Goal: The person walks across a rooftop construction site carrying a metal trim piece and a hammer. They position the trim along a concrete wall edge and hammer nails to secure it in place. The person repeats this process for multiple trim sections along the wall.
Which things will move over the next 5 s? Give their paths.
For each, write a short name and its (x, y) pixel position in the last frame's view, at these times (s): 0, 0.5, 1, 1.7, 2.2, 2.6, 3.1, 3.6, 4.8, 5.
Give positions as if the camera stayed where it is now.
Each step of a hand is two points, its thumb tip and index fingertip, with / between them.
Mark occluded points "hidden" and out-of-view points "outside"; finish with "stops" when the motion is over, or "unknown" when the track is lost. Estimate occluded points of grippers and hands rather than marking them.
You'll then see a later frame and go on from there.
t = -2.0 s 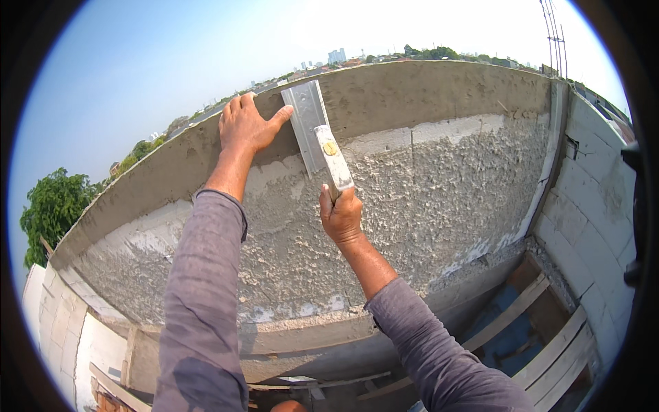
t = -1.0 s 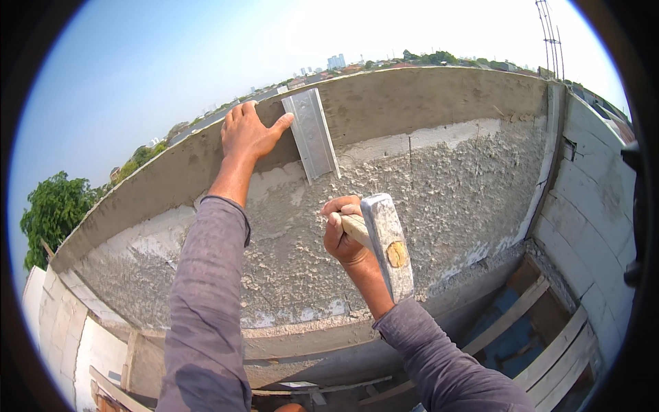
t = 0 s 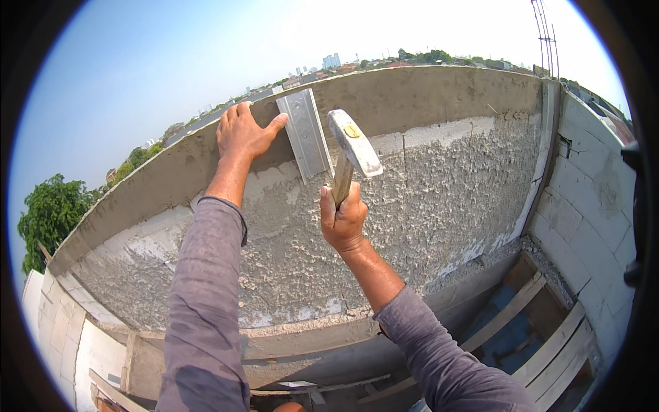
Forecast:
hammer with wooden handle: (348, 157) (316, 170) (325, 172) outside hidden hidden hidden hidden hidden hidden
right hand: (324, 192)/(336, 189) (316, 201)/(330, 196) (323, 206)/(334, 204) unknown

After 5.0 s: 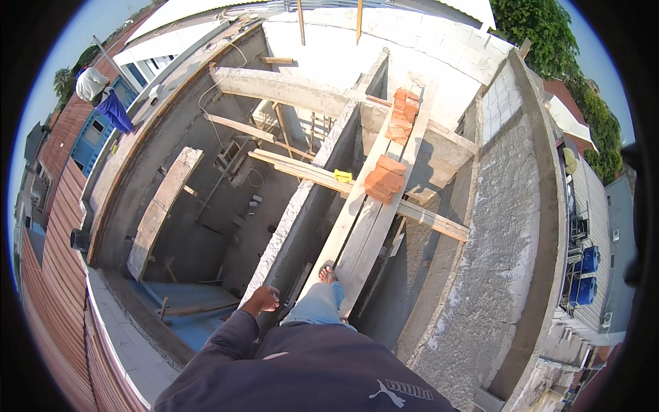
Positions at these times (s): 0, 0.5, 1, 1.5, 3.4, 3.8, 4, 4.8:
hammer with wooden handle: hidden (418, 331) (395, 329) (404, 320) hidden hidden (454, 139) hidden
left hand: (275, 299)/(278, 293) (279, 269)/(280, 264) (252, 284)/(254, 280) (283, 251)/(284, 248) (338, 166)/(337, 167) (353, 147)/(349, 150) (351, 143)/(348, 146) (345, 126)/(340, 128)
right hand: (391, 362)/(393, 363) (409, 316)/(411, 318) (389, 332)/(389, 337) (397, 320)/(399, 327) (447, 240)/(449, 243) (455, 179)/(457, 184) (449, 141)/(452, 145) (452, 111)/(452, 114)

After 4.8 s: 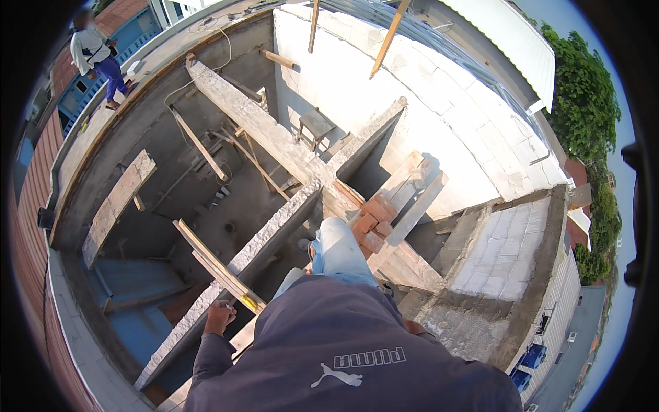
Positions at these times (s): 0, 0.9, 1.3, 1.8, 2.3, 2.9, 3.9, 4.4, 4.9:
hammer with wooden handle: hidden hidden (381, 116) (336, 88) (297, 68) (264, 46) (222, 33) (207, 29) (206, 28)
left hand: (231, 309)/(229, 301) (272, 150)/(272, 151) (265, 160)/(261, 164) (248, 150)/(247, 148) (206, 90)/(203, 93) (196, 105)/(196, 107) (161, 43)/(160, 44) (147, 45)/(147, 47) (152, 46)/(153, 48)
right hand: (393, 324)/(394, 322) (393, 173)/(396, 177) (374, 116)/(377, 119) (342, 102)/(346, 103) (299, 71)/(304, 72) (262, 49)/(266, 50) (228, 38)/(232, 37) (205, 29)/(208, 31) (205, 27)/(207, 29)

